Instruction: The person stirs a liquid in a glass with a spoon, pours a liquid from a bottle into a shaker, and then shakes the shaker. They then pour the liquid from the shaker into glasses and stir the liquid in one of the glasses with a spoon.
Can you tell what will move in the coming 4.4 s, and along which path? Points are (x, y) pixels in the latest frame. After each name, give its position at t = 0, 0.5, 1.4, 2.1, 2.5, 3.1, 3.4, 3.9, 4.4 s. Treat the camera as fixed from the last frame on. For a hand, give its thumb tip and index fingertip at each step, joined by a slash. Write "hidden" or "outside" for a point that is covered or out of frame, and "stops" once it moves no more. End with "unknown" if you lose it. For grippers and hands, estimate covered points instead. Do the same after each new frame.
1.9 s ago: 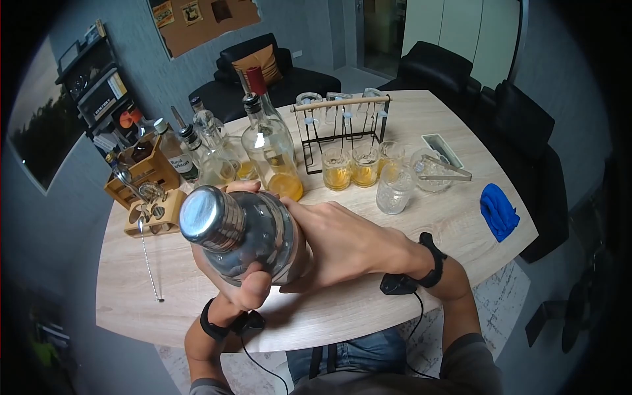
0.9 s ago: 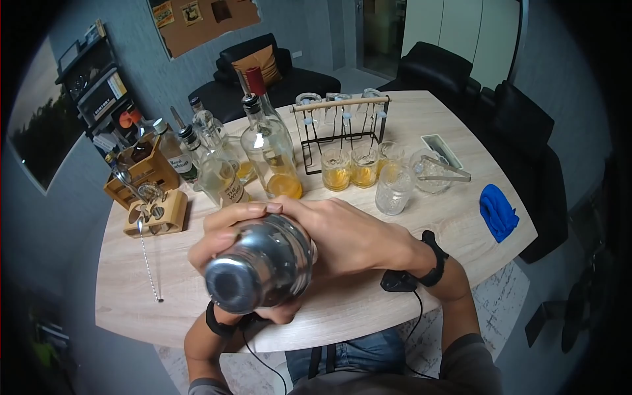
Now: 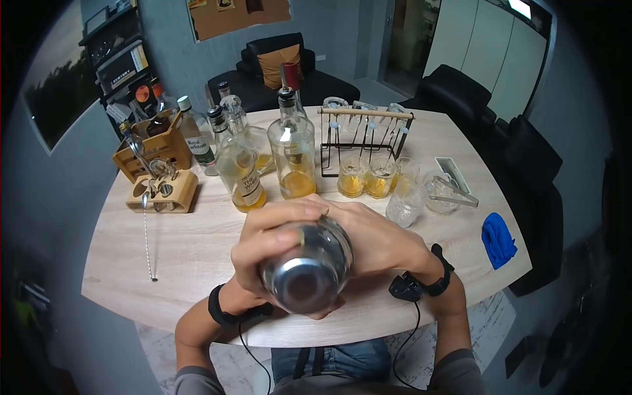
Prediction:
stainless steel cocktail shaker: (308, 265) (309, 259) (307, 253) (319, 269) (303, 264) (309, 233) (309, 249) (311, 246) (309, 214)
left hand: (338, 299)/(286, 222) (335, 294)/(292, 218) (335, 297)/(305, 223) (338, 302)/(318, 232) (330, 312)/(290, 224) (334, 292)/(303, 191) (330, 309)/(296, 195) (341, 299)/(295, 192) (328, 270)/(290, 161)
right hand: (318, 283)/(297, 208) (321, 276)/(300, 207) (322, 274)/(304, 221) (319, 284)/(302, 218) (323, 294)/(295, 222) (333, 287)/(310, 240) (326, 287)/(297, 215) (324, 295)/(292, 204) (324, 277)/(302, 196)

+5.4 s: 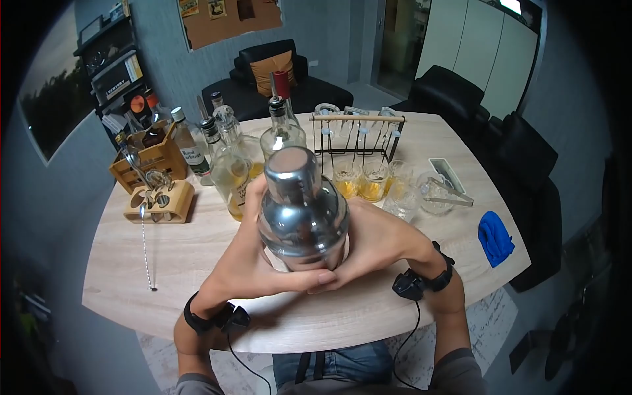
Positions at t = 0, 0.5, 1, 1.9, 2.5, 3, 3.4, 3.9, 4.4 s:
stainless steel cocktail shaker: (303, 217) (306, 222) (314, 235) (320, 237) (310, 219) (314, 224) (321, 239) (321, 237) (312, 226)
left hand: (325, 284)/(289, 174) (324, 282)/(290, 174) (322, 286)/(295, 183) (324, 287)/(307, 184) (327, 285)/(300, 174) unknown
right hand: (326, 289)/(302, 222) (324, 284)/(304, 213) (324, 284)/(305, 213) (326, 277)/(308, 212) (331, 287)/(305, 218) (327, 283)/(304, 213) (331, 280)/(310, 211) (331, 275)/(310, 209) (334, 280)/(310, 215)

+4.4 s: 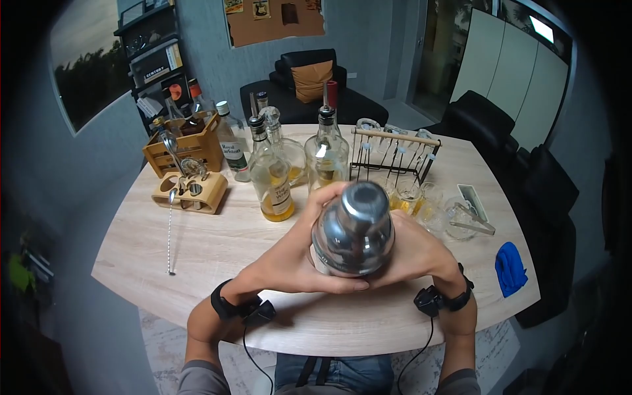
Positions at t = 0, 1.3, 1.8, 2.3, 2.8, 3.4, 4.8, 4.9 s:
stainless steel cocktail shaker: (353, 233) (353, 234) (357, 241) (362, 252) (360, 246) (356, 236) (348, 214) (345, 214)
right hand: (363, 287)/(349, 223) (362, 290)/(347, 221) (366, 289)/(349, 225) (364, 281)/(351, 212) (362, 279)/(349, 210) (365, 288)/(348, 227) (350, 282)/(342, 200) (346, 278)/(342, 195)

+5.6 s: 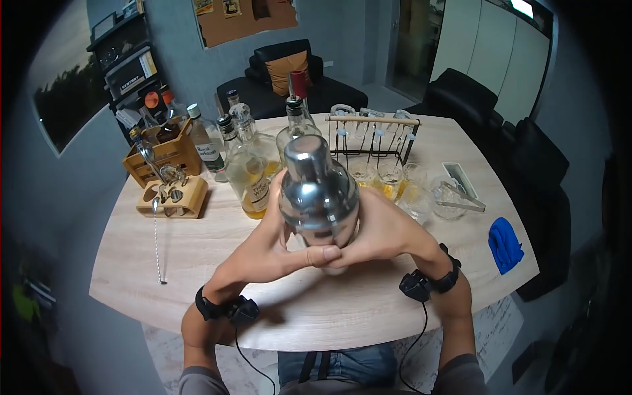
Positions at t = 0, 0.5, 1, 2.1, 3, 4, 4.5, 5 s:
stainless steel cocktail shaker: (319, 201) (322, 204) (325, 216) (325, 212) (330, 223) (319, 207) (324, 214) (325, 216)
left hand: (337, 262)/(301, 169) (337, 262)/(307, 174) (333, 274)/(305, 174) unknown

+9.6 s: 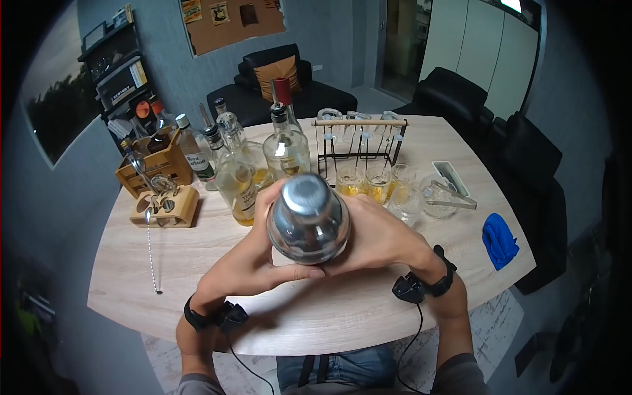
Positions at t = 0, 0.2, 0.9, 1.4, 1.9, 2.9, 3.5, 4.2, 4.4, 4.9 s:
right hand: (318, 277)/(304, 197) (317, 273)/(303, 186) (318, 271)/(305, 185) (317, 279)/(301, 192) (316, 278)/(302, 192) (321, 282)/(302, 204) (322, 275)/(305, 199) (325, 281)/(308, 213) (321, 275)/(305, 201) (321, 280)/(305, 203)

